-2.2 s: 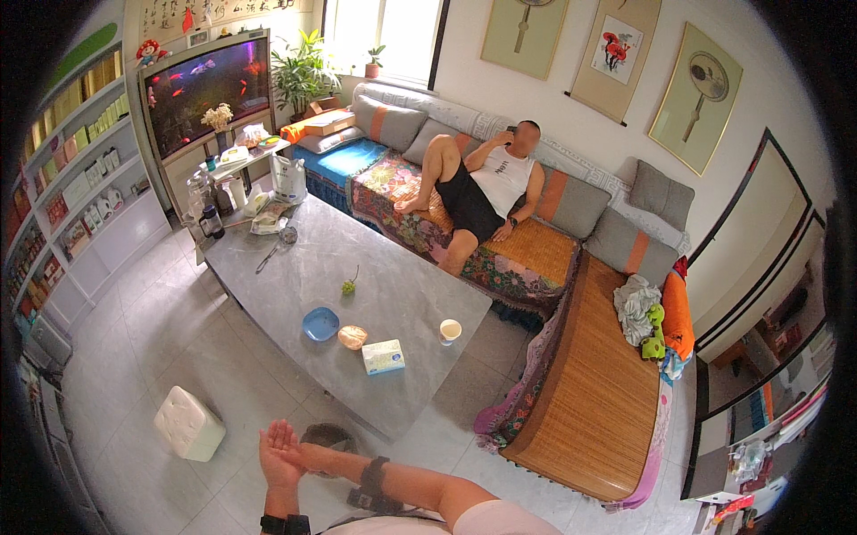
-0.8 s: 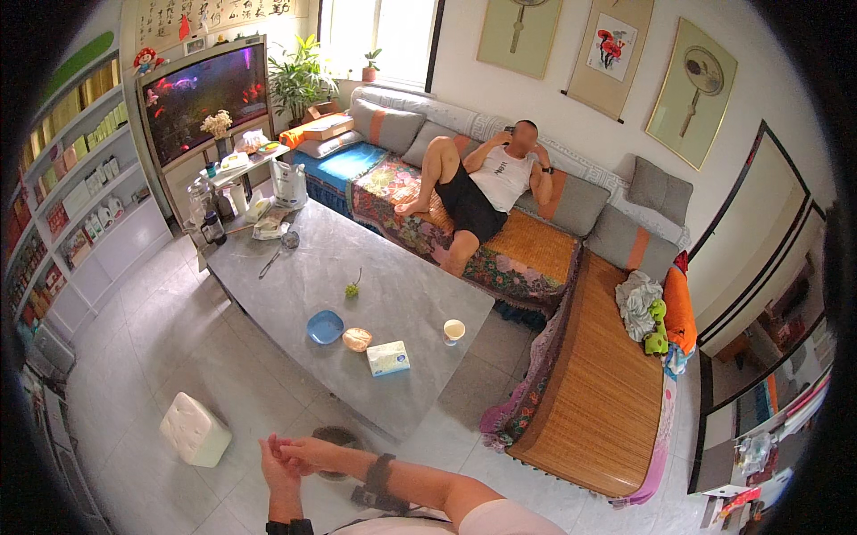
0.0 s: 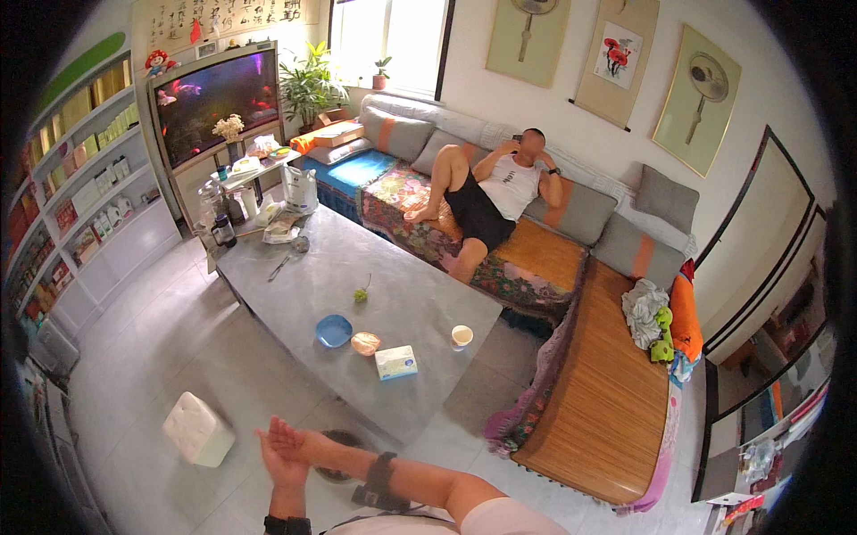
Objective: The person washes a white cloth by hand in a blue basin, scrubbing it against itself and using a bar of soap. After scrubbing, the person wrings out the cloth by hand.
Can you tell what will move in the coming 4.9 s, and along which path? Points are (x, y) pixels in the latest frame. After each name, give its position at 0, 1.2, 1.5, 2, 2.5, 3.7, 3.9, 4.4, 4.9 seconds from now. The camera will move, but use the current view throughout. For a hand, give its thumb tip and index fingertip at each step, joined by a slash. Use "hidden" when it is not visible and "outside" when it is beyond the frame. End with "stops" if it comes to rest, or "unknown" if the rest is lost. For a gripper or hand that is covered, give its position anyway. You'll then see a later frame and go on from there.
left hand: (256, 429)/(273, 420) (252, 440)/(267, 425) (250, 440)/(264, 425) (240, 428)/(257, 415) (255, 445)/(270, 434) (247, 443)/(266, 428) (253, 444)/(271, 430) (260, 448)/(275, 436) (244, 455)/(252, 442)
right hand: (276, 453)/(276, 442) (273, 432)/(254, 444) (280, 444)/(266, 452) (284, 458)/(283, 463) (286, 456)/(290, 457) (281, 458)/(280, 459) (279, 455)/(280, 456) (285, 456)/(282, 456) (285, 428)/(284, 440)

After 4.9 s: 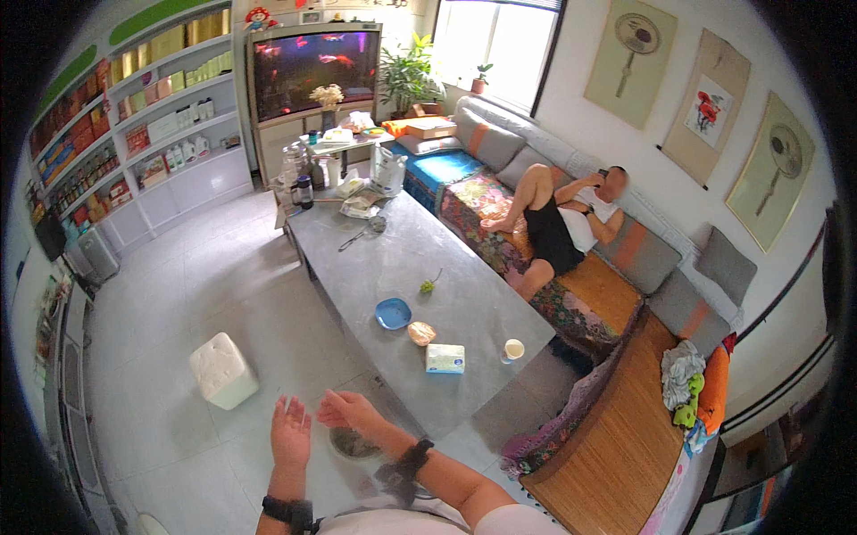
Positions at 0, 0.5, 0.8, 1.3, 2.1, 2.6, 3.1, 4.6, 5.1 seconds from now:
left hand: (276, 408)/(287, 398) (324, 417)/(326, 402) (307, 408)/(311, 401) (288, 394)/(294, 389) (287, 397)/(313, 390) (275, 403)/(298, 396) (267, 419)/(285, 411) (268, 439)/(273, 429) outside
right hand: (328, 393)/(321, 403) (318, 386)/(291, 403) (319, 391)/(294, 404) (341, 397)/(323, 415) (311, 428)/(307, 429) (324, 405)/(316, 418) (323, 407)/(316, 419) (336, 405)/(322, 422) (349, 399)/(335, 414)

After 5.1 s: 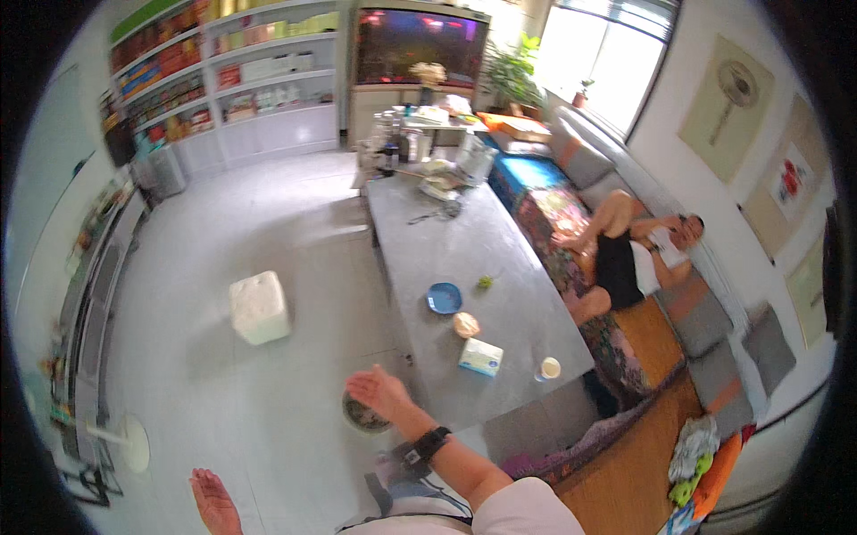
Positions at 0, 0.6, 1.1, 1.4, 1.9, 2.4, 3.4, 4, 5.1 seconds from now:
right hand: (375, 365)/(355, 375) (318, 378)/(298, 384) (121, 439)/(119, 442) (91, 475)/(92, 482) unknown

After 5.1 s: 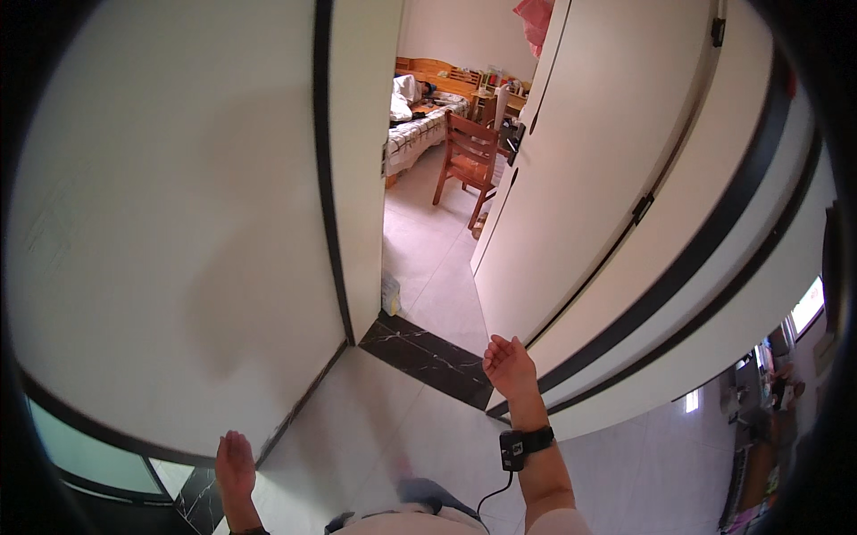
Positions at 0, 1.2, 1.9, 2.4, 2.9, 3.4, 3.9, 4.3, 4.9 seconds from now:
white door with black handle: (589, 167) (589, 167) (567, 142) (539, 124) (516, 120) (484, 117) hidden hidden hidden
left hand: (219, 439)/(227, 434) (273, 310)/(278, 303) (283, 335)/(284, 329) (293, 370)/(296, 359) (346, 514)/(337, 501) outside outside unknown
right hand: (515, 337)/(496, 339) (532, 181)/(529, 183) (525, 168)/(523, 174) (488, 169)/(487, 173) (450, 175)/(451, 176) (420, 173)/(417, 184) (219, 458)/(243, 463) outside (64, 426)/(64, 441)

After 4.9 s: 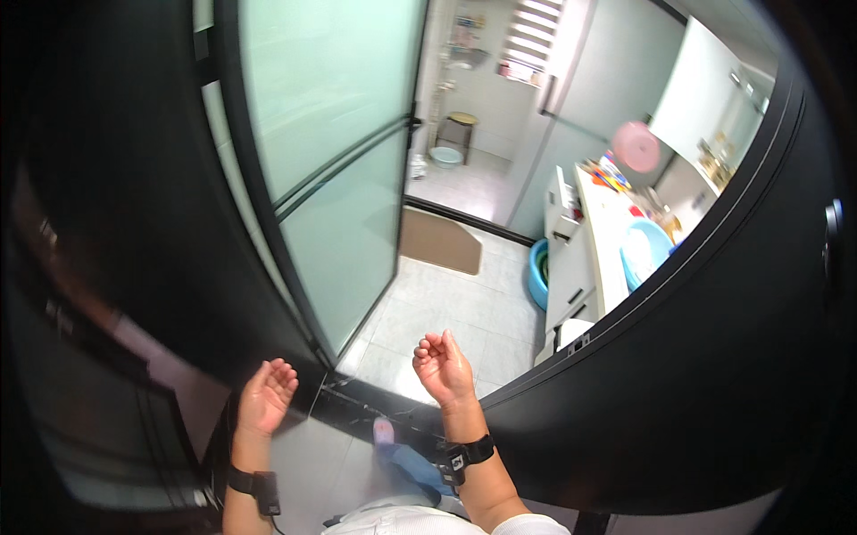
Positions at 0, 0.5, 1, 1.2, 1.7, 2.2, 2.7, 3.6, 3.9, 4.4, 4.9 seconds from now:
white cloth: hidden (643, 264) (643, 264) (643, 264) (643, 264) (642, 259) (660, 239) (639, 280) (632, 287) (652, 265) (658, 255)
left hand: (262, 362)/(276, 362) (391, 228)/(400, 232) (492, 168)/(498, 174) (532, 167)/(536, 175) (607, 191)/(608, 198) (642, 224)/(642, 231) (644, 252)/(658, 250) (629, 281)/(639, 293) (619, 284)/(624, 297) (648, 265)/(651, 273) (658, 273)/(658, 278)
right hand: (449, 330)/(428, 337) (528, 269)/(514, 264) (609, 273)/(600, 265) (629, 278)/(620, 270) (670, 296)/(665, 294) (644, 278)/(648, 299) (664, 275)/(666, 275) (630, 301)/(640, 301) (625, 305)/(628, 308) (654, 292)/(653, 300) (661, 274)/(660, 281)

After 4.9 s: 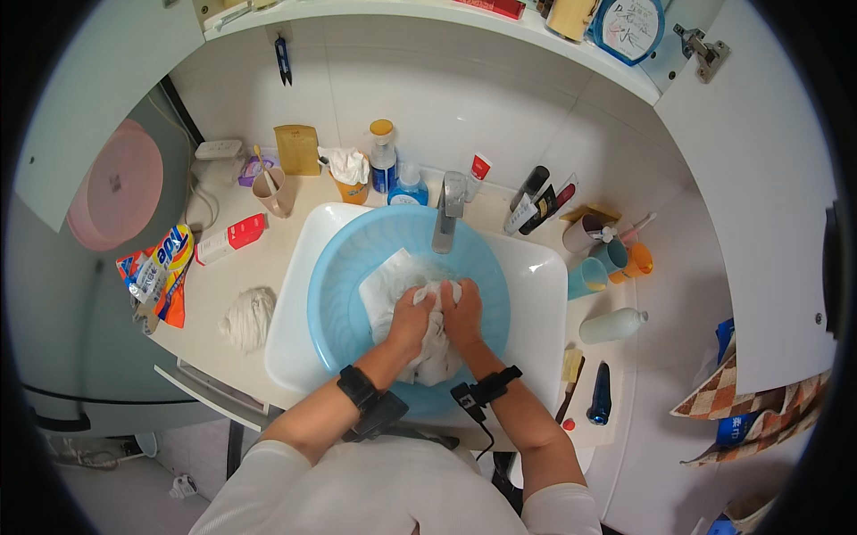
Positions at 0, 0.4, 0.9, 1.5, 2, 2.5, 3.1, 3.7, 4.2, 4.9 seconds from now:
left hand: (429, 289)/(434, 286) (431, 298)/(431, 299) (425, 293)/(433, 300) (408, 331)/(421, 295) (411, 301)/(422, 284) (422, 299)/(428, 291) (418, 289)/(424, 303) (405, 326)/(418, 306) (411, 280)/(424, 281) (423, 289)/(435, 297)
right hand: (439, 289)/(451, 292) (433, 297)/(441, 302) (429, 289)/(437, 298) (437, 330)/(441, 298) (439, 308)/(444, 290) (429, 298)/(438, 298) (423, 299)/(429, 304) (434, 324)/(438, 311) (400, 312)/(412, 298) (424, 301)/(428, 306)

